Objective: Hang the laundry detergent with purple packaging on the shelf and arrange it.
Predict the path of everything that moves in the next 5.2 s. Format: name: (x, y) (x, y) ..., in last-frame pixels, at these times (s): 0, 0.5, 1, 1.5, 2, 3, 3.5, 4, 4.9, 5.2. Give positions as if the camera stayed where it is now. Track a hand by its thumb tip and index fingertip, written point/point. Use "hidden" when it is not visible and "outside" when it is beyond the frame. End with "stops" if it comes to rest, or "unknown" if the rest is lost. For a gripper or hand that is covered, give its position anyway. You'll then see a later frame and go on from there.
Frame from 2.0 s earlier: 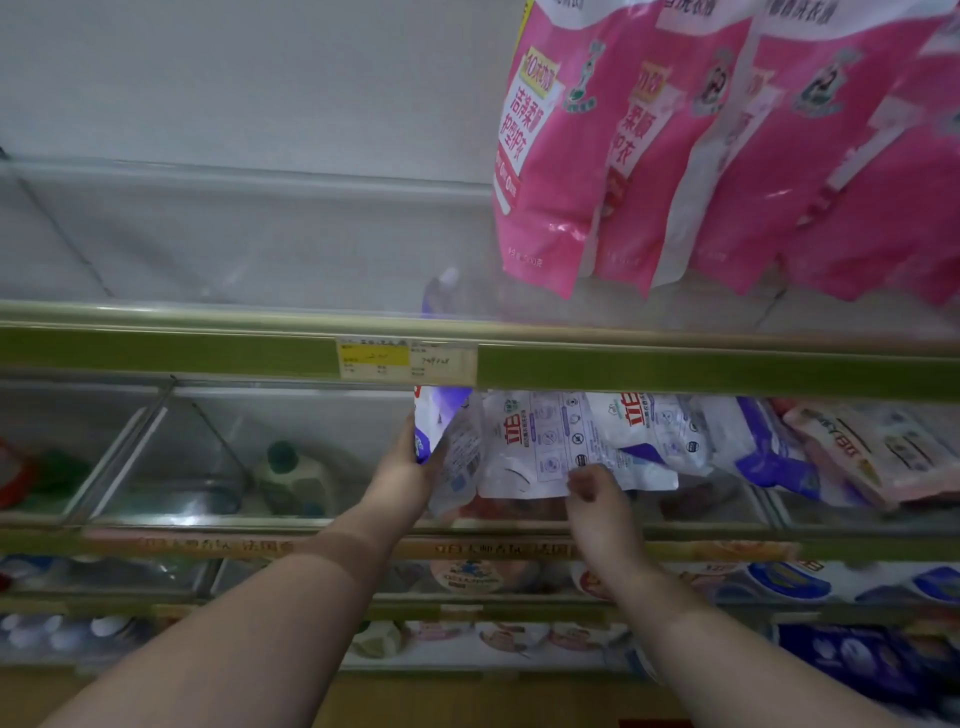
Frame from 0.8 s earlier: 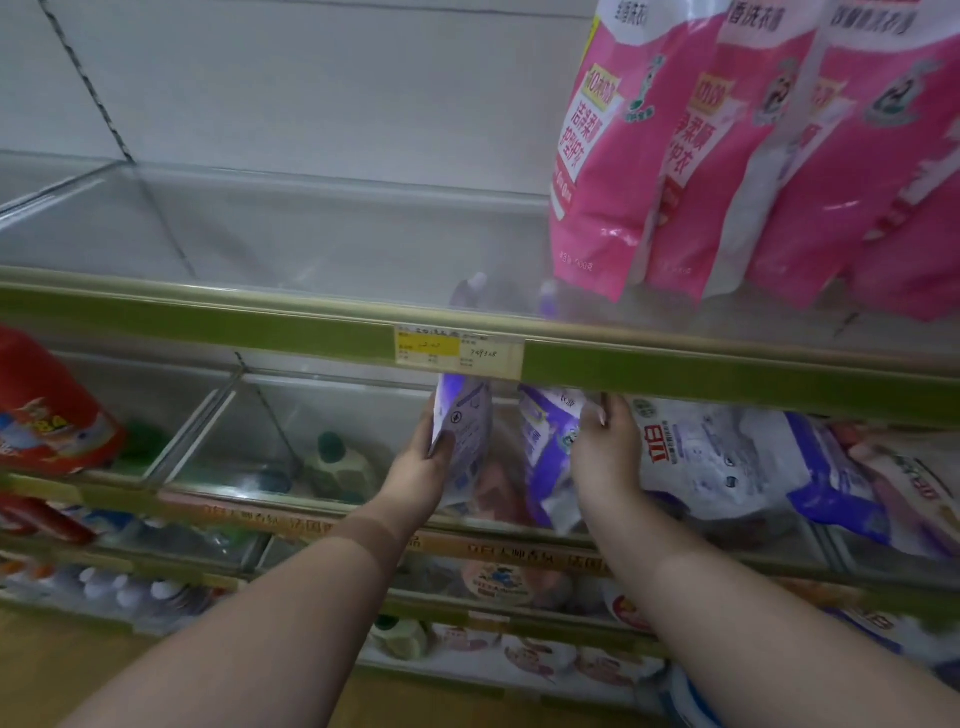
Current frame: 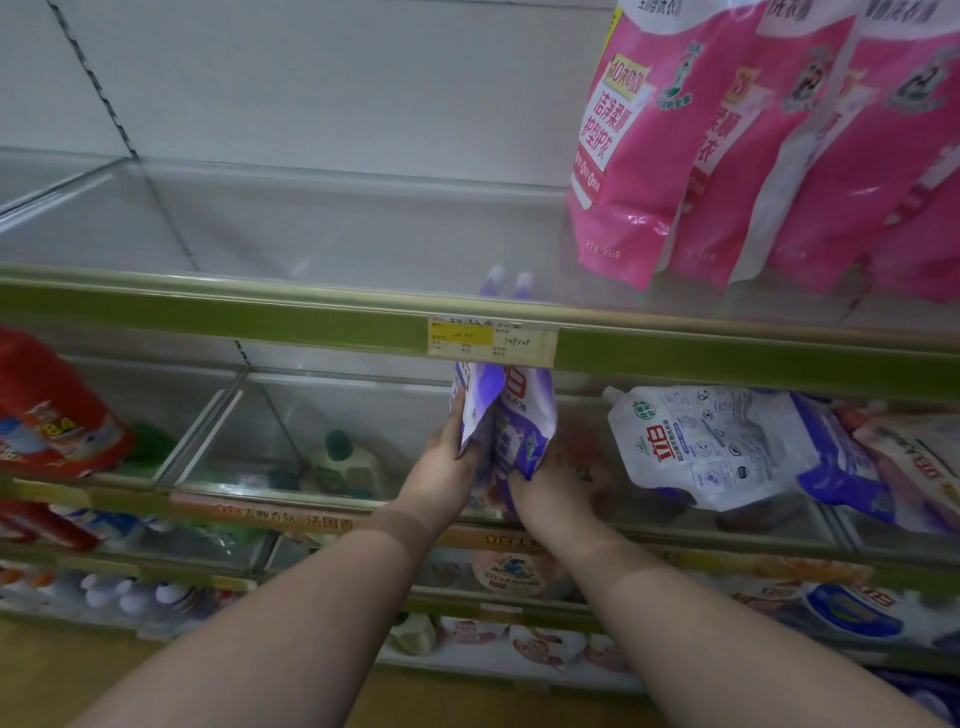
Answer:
purple and white detergent pouch: (477, 393) (474, 398) (471, 402) (475, 406) (489, 403) (486, 401) (482, 409) stops
purple and white detergent pouch: (525, 405) (522, 407) (535, 414) (534, 417) (534, 417) (534, 417) (534, 417) (536, 421) (553, 425) (553, 425)
purple and white detergent pouch: (699, 444) (699, 444) (699, 444) (689, 443) (641, 409) (590, 417) (592, 417) (594, 420) (596, 435) (596, 435)
purple and white detergent pouch: (833, 458) (833, 458) (833, 458) (833, 458) (833, 458) (833, 458) (833, 458) (833, 458) (861, 461) (880, 458)
left hand: (478, 436)/(471, 402) (480, 460)/(463, 421) (482, 464)/(454, 420) (495, 466)/(453, 422) (485, 453)/(482, 430) (491, 452)/(473, 411) (481, 479)/(464, 437) (524, 498)/(521, 496) (805, 508)/(789, 490) (821, 478)/(773, 474)
right hand: (511, 466)/(539, 434) (510, 478)/(542, 441) (546, 482)/(547, 446) (682, 500)/(706, 429) (625, 390)/(611, 409) (541, 485)/(579, 418) (550, 496)/(594, 421) (574, 508)/(592, 455) (813, 507)/(818, 486) (861, 529)/(857, 501)

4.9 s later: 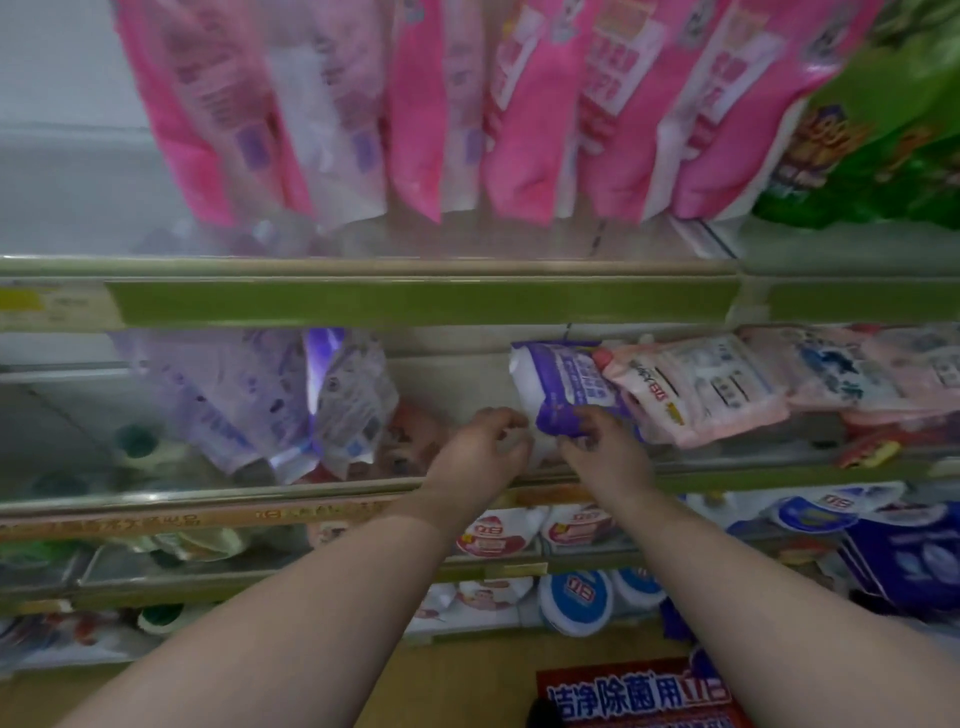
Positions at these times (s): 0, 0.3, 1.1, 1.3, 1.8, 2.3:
purple and white detergent pouch: (570, 387) (590, 384) (579, 391) (537, 407) (452, 371) (415, 374)
left hand: (531, 438)/(527, 422) (572, 407)/(536, 410) (549, 403)/(527, 382) (496, 414)/(474, 406) (470, 435)/(427, 389) (417, 415)/(390, 377)
right hand: (555, 435)/(564, 415) (602, 448)/(606, 424) (609, 397)/(576, 434) (567, 418)/(548, 419) (471, 377)/(473, 374) (440, 437)/(414, 356)

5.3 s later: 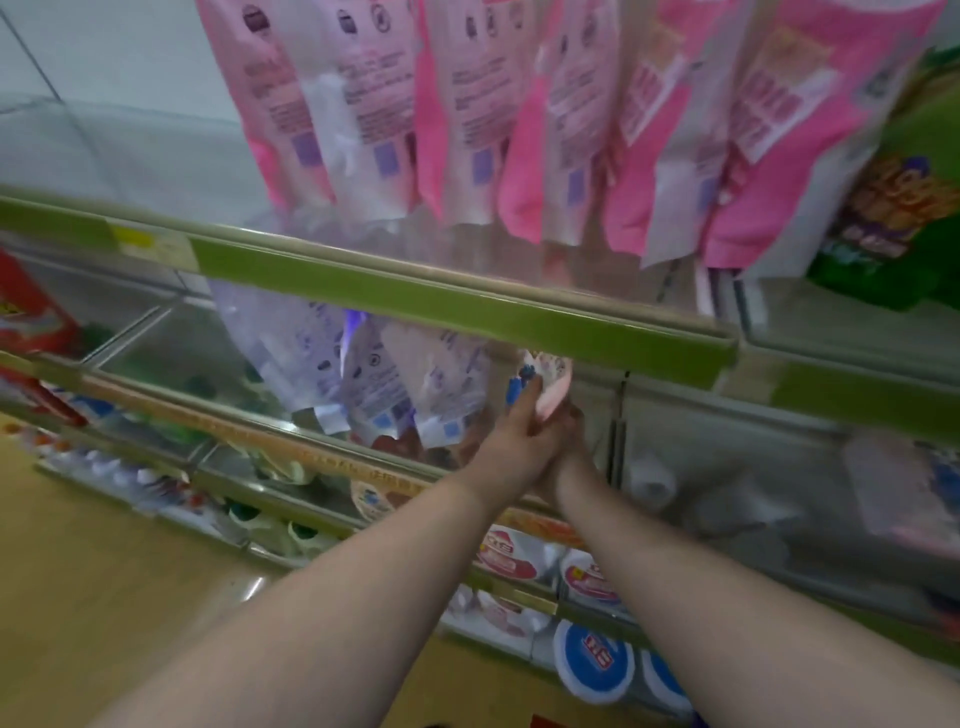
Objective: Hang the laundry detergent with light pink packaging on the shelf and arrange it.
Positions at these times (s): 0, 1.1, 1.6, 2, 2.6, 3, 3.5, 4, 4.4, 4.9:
light pink detergent pouch: (540, 383) (512, 399) stops
light pink detergent pouch: (915, 488) (915, 488) (915, 488) (955, 516) (909, 512) (760, 445) (604, 400) (561, 405) (564, 404) (586, 406)
left hand: (569, 420)/(540, 377) (569, 425)/(585, 448) (851, 461)/(824, 458) (946, 518)/(888, 509) (856, 505)/(848, 512) (728, 451)/(693, 428) (591, 428)/(582, 383) (553, 439)/(535, 397) (579, 458)/(587, 446) (636, 422)/(629, 416)
right hand: (524, 427)/(534, 395) (586, 420)/(583, 386) (842, 484)/(850, 450) outside outside (850, 445)/(857, 437) (601, 386)/(599, 395) (571, 404)/(580, 398) (580, 438)/(582, 429) (668, 432)/(675, 423)

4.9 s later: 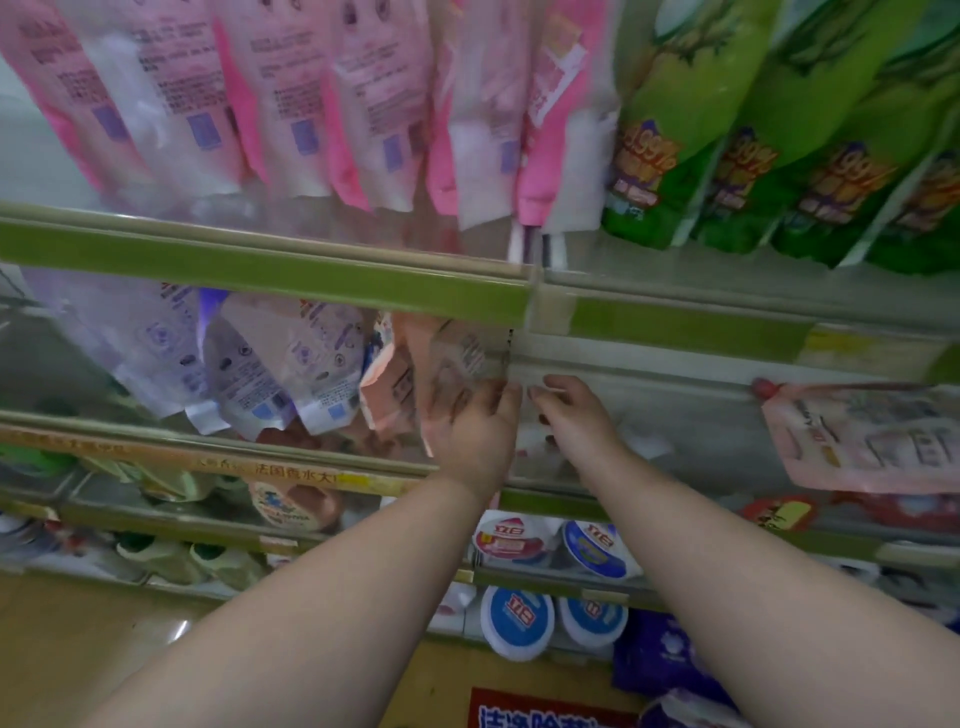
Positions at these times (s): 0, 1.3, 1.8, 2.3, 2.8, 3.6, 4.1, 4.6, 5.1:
light pink detergent pouch: (867, 437) (781, 440) (793, 441) (761, 408) (614, 400) (524, 371) (527, 374) (522, 382) (537, 375)
left hand: (497, 377)/(498, 375) (818, 448)/(771, 440) (830, 439)/(840, 450) (875, 395)/(857, 390) (694, 360)/(692, 368) (520, 358)/(505, 348) (474, 427)/(479, 440) (475, 437)/(469, 413) (456, 448)/(459, 428)
right hand: (531, 384)/(540, 377) (926, 472)/(923, 446) (918, 503)/(909, 454) (894, 416)/(889, 405) (698, 368)/(673, 384) (489, 402)/(508, 371) (486, 415)/(517, 374) (497, 422)/(511, 391) (503, 431)/(530, 393)

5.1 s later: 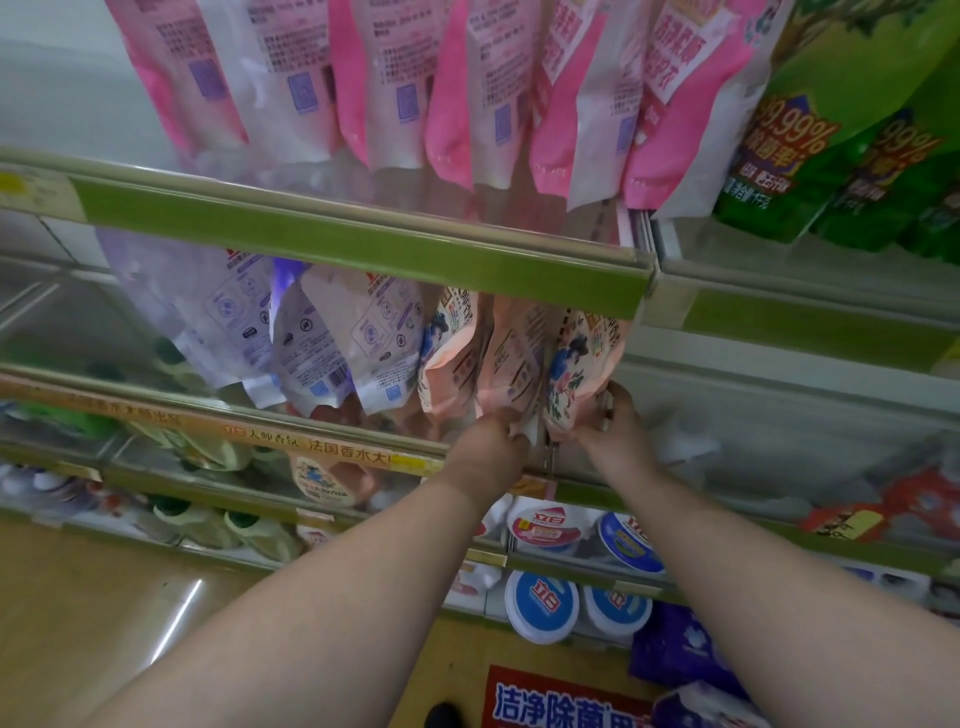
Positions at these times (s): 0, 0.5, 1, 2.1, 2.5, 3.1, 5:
light pink detergent pouch: (511, 354) (515, 354) (509, 354) (513, 351) (515, 355) (515, 355) (470, 363)
light pink detergent pouch: (582, 365) (587, 363) (579, 361) (581, 360) (590, 370) (586, 354) (512, 370)
left hand: (517, 436)/(518, 416) (508, 421)/(511, 402) (511, 432)/(521, 418) (509, 420)/(497, 402) (473, 461)/(458, 438) (351, 379)/(352, 376) unknown
right hand: (565, 421)/(591, 384) (552, 409)/(576, 375) (547, 406)/(582, 366) (562, 415)/(588, 393) (549, 453)/(560, 429) (584, 381)/(589, 375) (521, 364)/(508, 357)

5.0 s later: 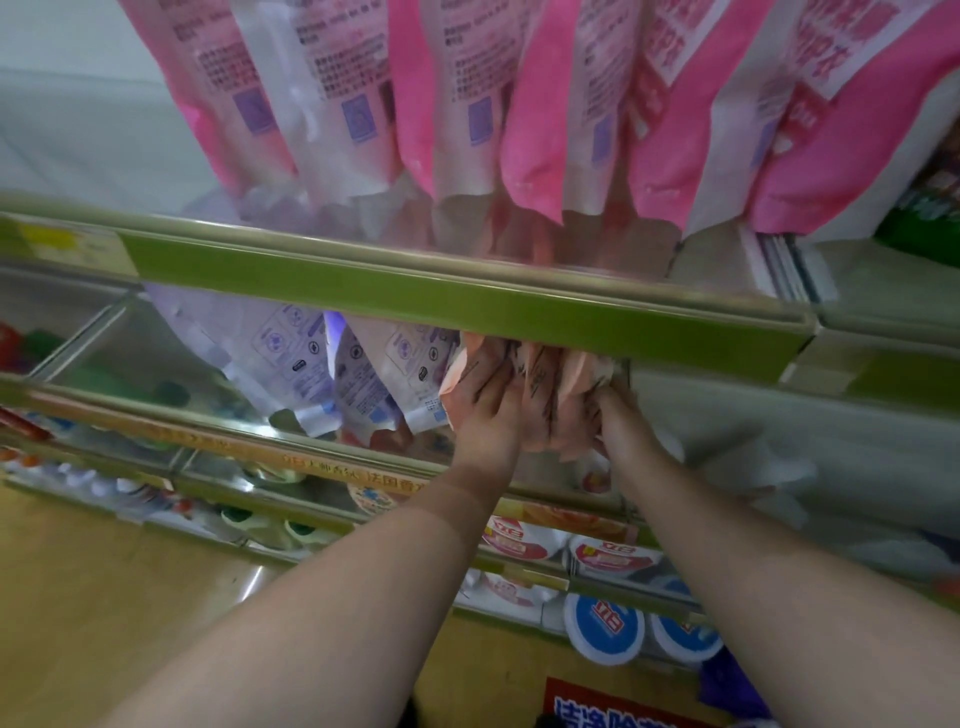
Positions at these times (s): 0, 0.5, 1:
light pink detergent pouch: (535, 390) (502, 385) (504, 382)
light pink detergent pouch: (582, 398) (549, 391) (564, 389)
right hand: (593, 392)/(577, 382) (556, 385)/(544, 377) (572, 397)/(599, 378)

